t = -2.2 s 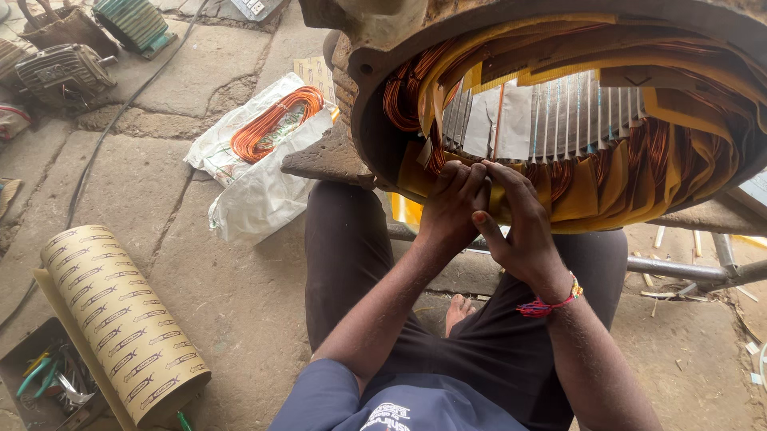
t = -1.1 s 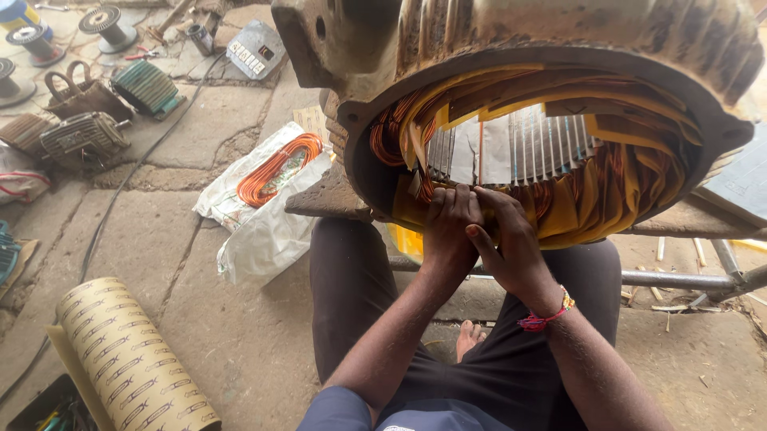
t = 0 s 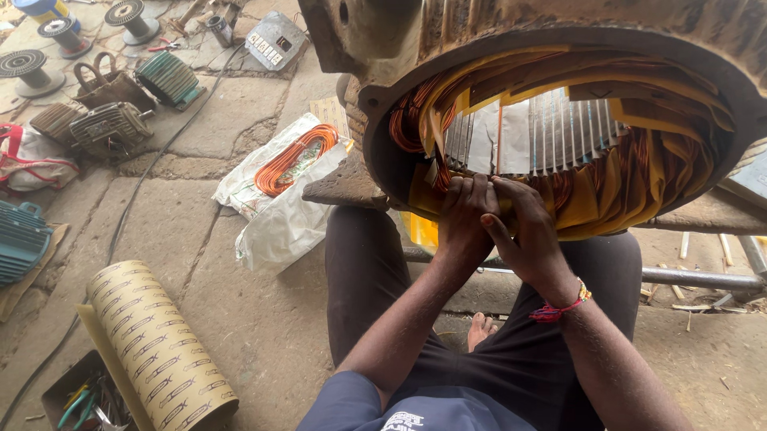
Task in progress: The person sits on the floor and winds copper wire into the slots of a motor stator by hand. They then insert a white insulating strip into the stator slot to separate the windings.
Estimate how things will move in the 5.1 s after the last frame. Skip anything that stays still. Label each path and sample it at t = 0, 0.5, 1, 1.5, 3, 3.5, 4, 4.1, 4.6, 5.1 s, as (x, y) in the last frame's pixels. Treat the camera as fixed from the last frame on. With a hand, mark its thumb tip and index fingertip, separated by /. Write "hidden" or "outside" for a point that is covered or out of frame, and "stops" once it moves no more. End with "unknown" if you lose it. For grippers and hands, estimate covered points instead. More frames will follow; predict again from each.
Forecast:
copper wire coil: (440, 177) (442, 176) (447, 172) (439, 179) (438, 177) (442, 181) hidden hidden hidden (465, 166)
left hand: (494, 203)/(486, 184) (494, 205)/(488, 195) (499, 213)/(491, 189) (484, 205)/(480, 191) (485, 200)/(479, 190) (498, 206)/(493, 195) (531, 234)/(525, 225) (542, 244)/(537, 235) (543, 258)/(537, 250) (509, 194)/(502, 188)
right hand: (482, 218)/(498, 180) (493, 284)/(481, 201) (559, 301)/(480, 175) (419, 283)/(406, 261) (416, 282)/(404, 258) (443, 258)/(440, 239) (507, 190)/(520, 172) (524, 190)/(540, 170) (598, 237)/(618, 212) (532, 206)/(533, 172)

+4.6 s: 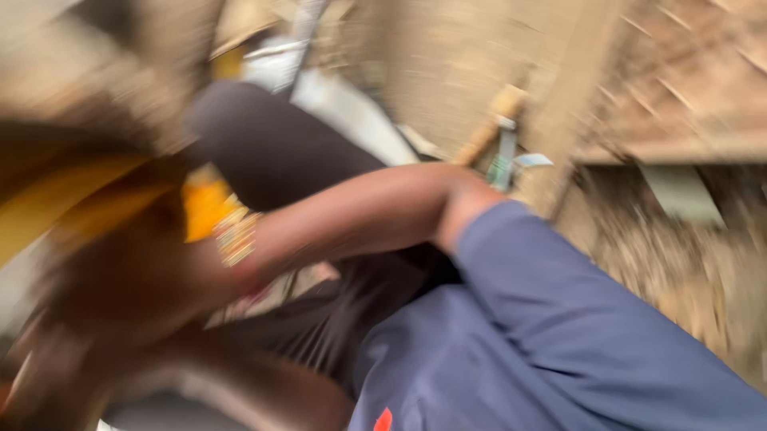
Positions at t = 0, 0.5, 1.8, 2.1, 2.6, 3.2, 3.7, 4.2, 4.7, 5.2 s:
copper wire coil: hidden outside (50, 426) (42, 425) (42, 408) (40, 410) (40, 413) (41, 416) (37, 417) (51, 420)
left hand: (217, 268)/(204, 271) (96, 331)/(85, 341) (105, 338)/(82, 347) (83, 347)/(69, 355) (93, 339)/(77, 346) (87, 336)/(78, 342) (84, 341)/(72, 346) (84, 341)/(74, 344) (87, 340)/(75, 346) (79, 340)/(62, 352)
right hand: (160, 271)/(100, 258) (105, 345)/(21, 362) (91, 359)/(22, 389) (89, 377)/(16, 410) (98, 353)/(47, 377) (96, 360)/(43, 386) (93, 361)/(43, 386) (93, 365)/(35, 398) (90, 366)/(36, 399) (88, 352)/(17, 395)

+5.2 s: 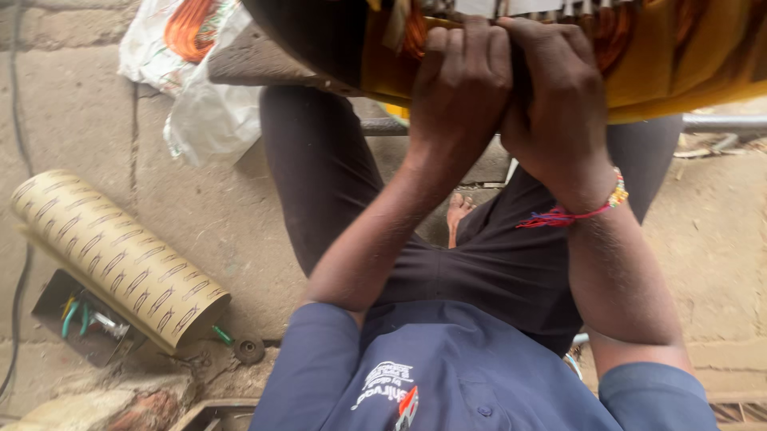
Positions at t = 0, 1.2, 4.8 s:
copper wire coil: (415, 34) (420, 34) (428, 20)
left hand: (486, 47)/(478, 33) (488, 70)/(481, 61) (484, 70)/(479, 62)

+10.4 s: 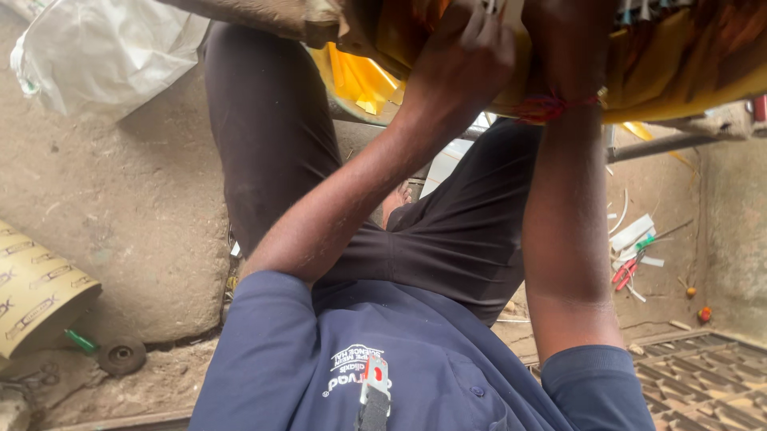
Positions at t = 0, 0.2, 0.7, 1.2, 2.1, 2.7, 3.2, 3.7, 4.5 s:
copper wire coil: (429, 14) (431, 13) (436, 10) (442, 6) (473, 0) outside outside outside hidden
left hand: (489, 48)/(487, 42) (496, 34)/(498, 23) (505, 24)/(511, 15) (500, 46)/(503, 40) (516, 44)/(514, 42) (519, 30)/(515, 32) (514, 39)/(515, 38) (516, 36)/(515, 33) unknown
right hand: outside outside outside/(596, 17) (609, 1)/outside (540, 49)/(564, 6) (542, 50)/(553, 11) (541, 57)/(551, 17) (546, 51)/(561, 5) (529, 71)/(538, 16)

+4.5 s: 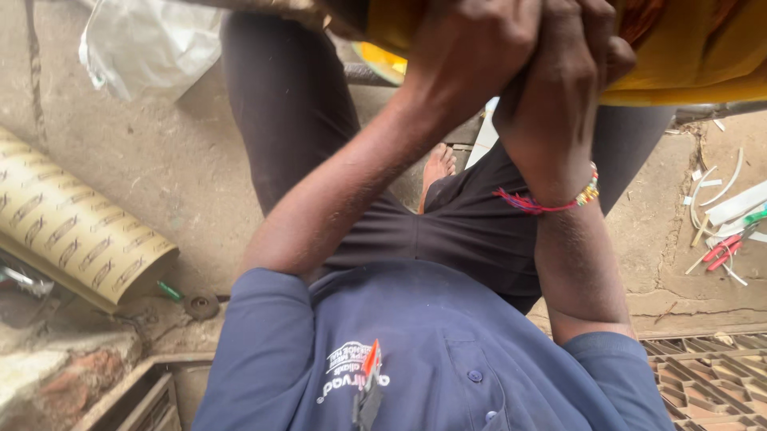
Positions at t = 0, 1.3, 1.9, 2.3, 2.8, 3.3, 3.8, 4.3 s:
copper wire coil: hidden hidden (491, 17) (511, 16) outside outside outside outside

